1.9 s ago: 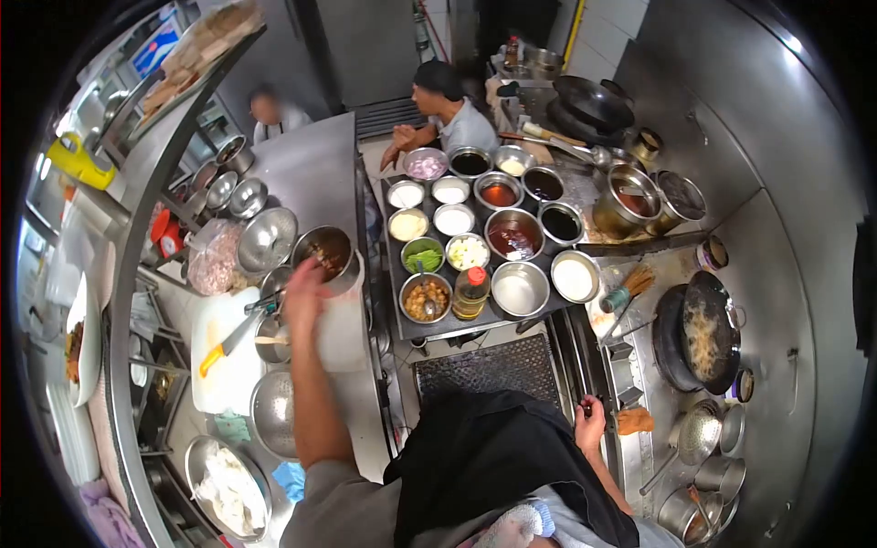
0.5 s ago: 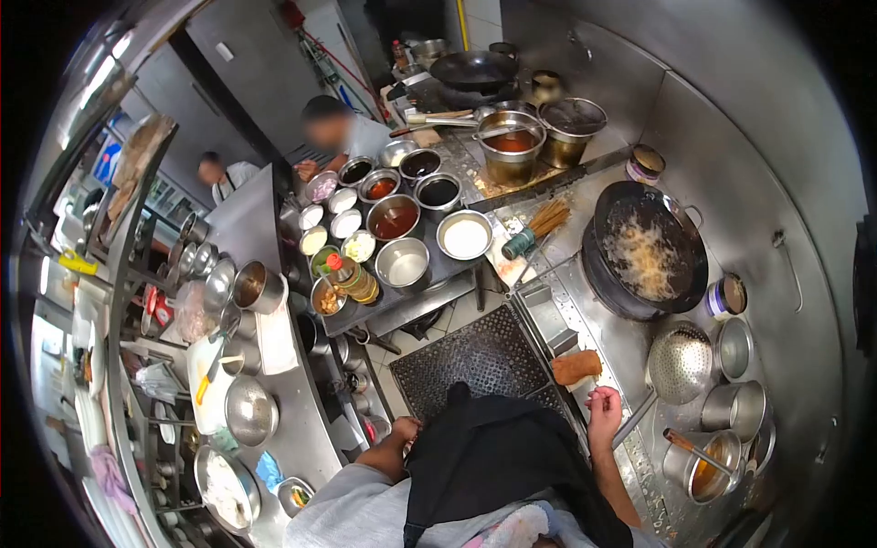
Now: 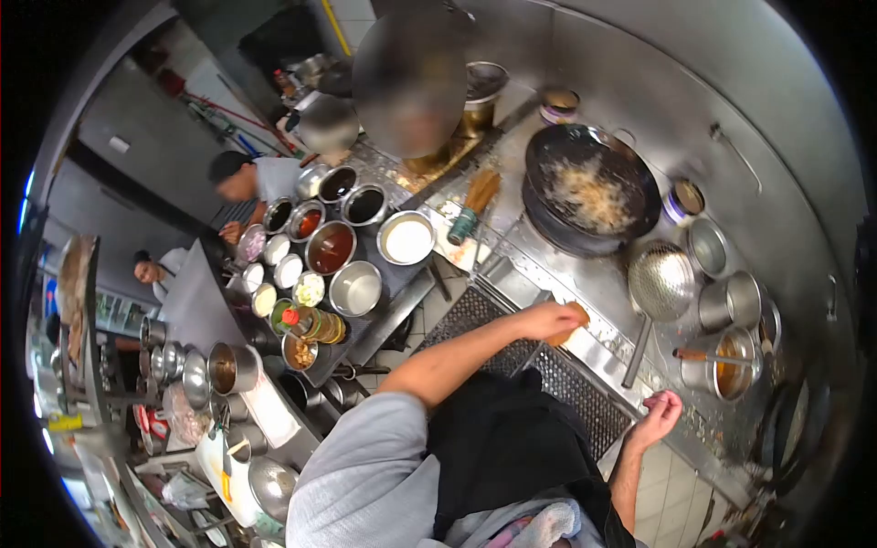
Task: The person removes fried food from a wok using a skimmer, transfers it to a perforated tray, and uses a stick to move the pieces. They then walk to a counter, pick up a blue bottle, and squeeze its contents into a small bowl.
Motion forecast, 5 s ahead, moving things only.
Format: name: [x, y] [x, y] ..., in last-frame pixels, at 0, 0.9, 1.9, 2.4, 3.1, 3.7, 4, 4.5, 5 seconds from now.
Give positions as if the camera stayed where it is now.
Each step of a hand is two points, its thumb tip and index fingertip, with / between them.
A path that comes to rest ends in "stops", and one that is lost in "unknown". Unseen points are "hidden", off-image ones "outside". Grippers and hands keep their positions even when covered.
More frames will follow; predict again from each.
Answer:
steel ladle with wooden handle: [726, 360] [731, 339] [738, 280] [729, 289] [741, 355] [720, 371] [720, 371] hidden hidden
left hand: [572, 329]/[576, 324] [683, 365]/[689, 347] [708, 299]/[710, 300] [690, 333]/[687, 329] [689, 369]/[708, 355] [636, 371]/[655, 344] [477, 379]/[483, 352] [344, 421]/[348, 411] [322, 483]/[319, 479]
right hand: [665, 395]/[663, 393] [706, 442]/[703, 441] [701, 312]/[699, 312] [702, 285]/[700, 284] [675, 363]/[680, 357] [646, 393]/[648, 391] [578, 378]/[581, 369] [392, 353]/[388, 347] [385, 368]/[377, 364]

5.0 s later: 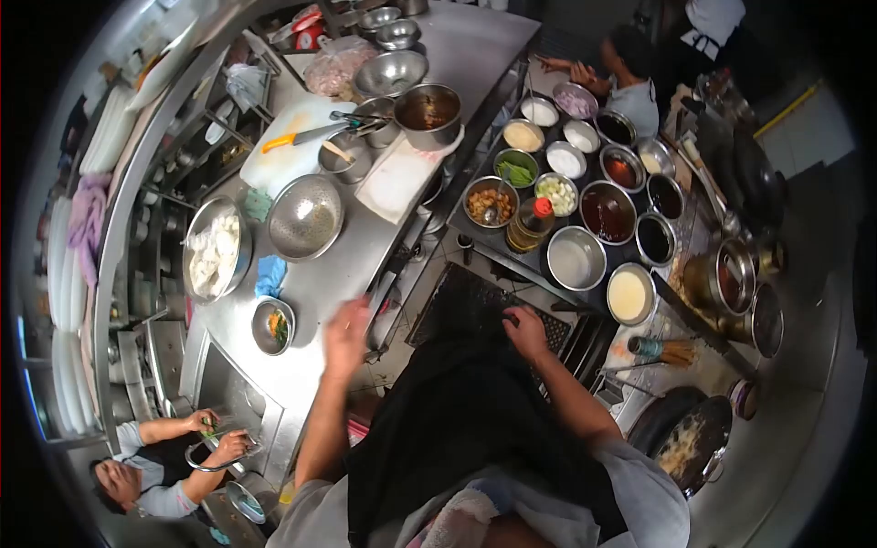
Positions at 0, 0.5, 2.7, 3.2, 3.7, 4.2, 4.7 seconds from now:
teal plastic bottle: hidden hidden hidden hidden [389, 306] [414, 376] [376, 436]
teal bottle cap: hidden hidden hidden hidden hidden [394, 352] [344, 415]
left hand: [359, 313]/[359, 303] [86, 300]/[79, 292] unknown
right hand: [506, 321]/[508, 311] [492, 332]/[496, 318] unknown

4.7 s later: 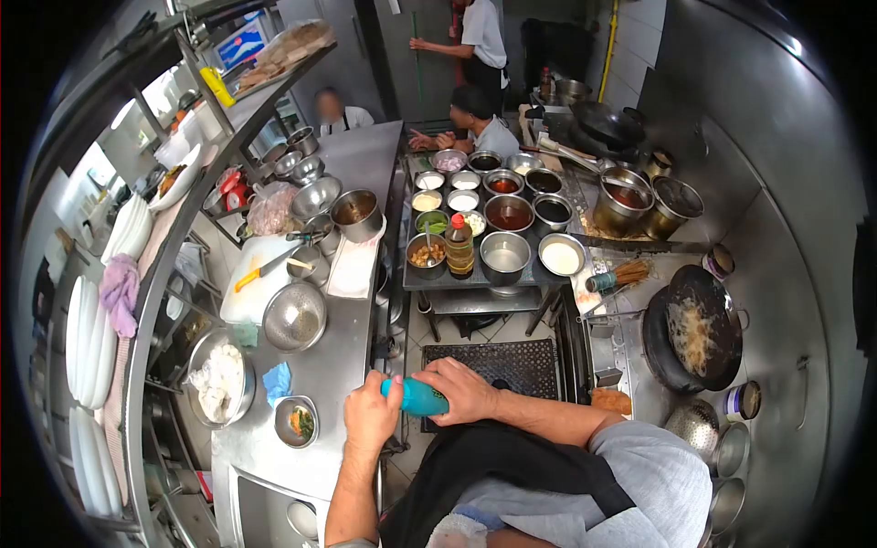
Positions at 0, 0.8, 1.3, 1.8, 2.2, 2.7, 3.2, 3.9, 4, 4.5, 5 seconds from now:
teal plastic bottle: [422, 399] [417, 408] [459, 405] [465, 456] [468, 523] outside hidden hidden hidden [392, 481] [408, 404]
teal bottle cap: [388, 390] [383, 416] [111, 432] [113, 422] [113, 424] [114, 428] [113, 427] [113, 427] [113, 428] [113, 429] [352, 420]
left hand: [397, 384]/[385, 381] [398, 429]/[386, 388] [114, 418]/[100, 425] [110, 407]/[95, 418] [110, 413]/[97, 422] [110, 416]/[97, 423] [111, 416]/[98, 425] [112, 416]/[99, 426] [112, 416]/[99, 425] [111, 419]/[97, 424] [372, 434]/[338, 407]
right hand: [437, 414]/[419, 374] [434, 421]/[408, 383] [467, 426]/[465, 394] [476, 485]/[547, 544] outside unknown

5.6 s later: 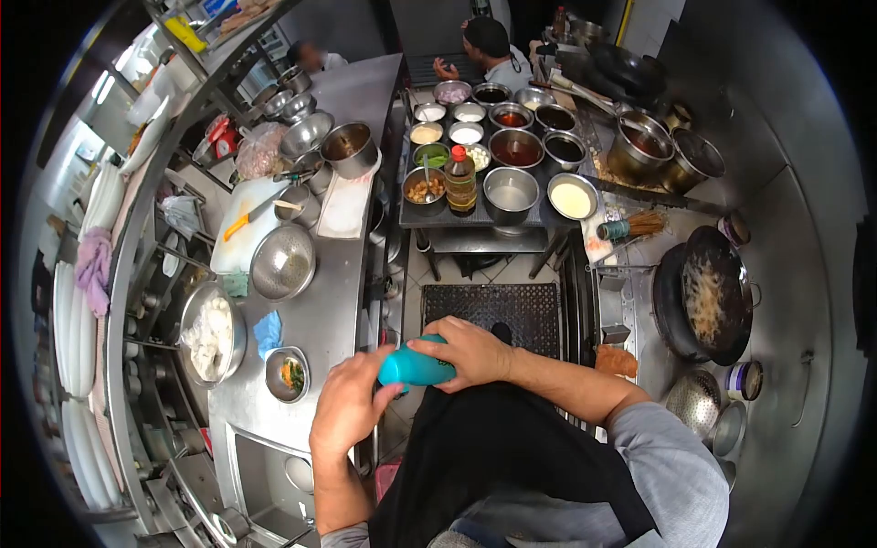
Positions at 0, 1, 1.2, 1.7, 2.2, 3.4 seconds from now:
teal plastic bottle: [423, 363] [432, 312] [413, 303] hidden hidden hidden
teal bottle cap: [389, 370] [415, 306] [398, 296] hidden hidden hidden
left hand: [399, 389]/[386, 352] [351, 324]/[346, 318] [349, 326]/[345, 321] [347, 331]/[343, 326] [350, 331]/[347, 323] [455, 285]/[457, 290]
right hand: [443, 383]/[411, 342] [439, 328]/[430, 298] [418, 317]/[412, 291] [326, 308]/[321, 301] [367, 331]/[362, 318] [547, 359]/[557, 361]

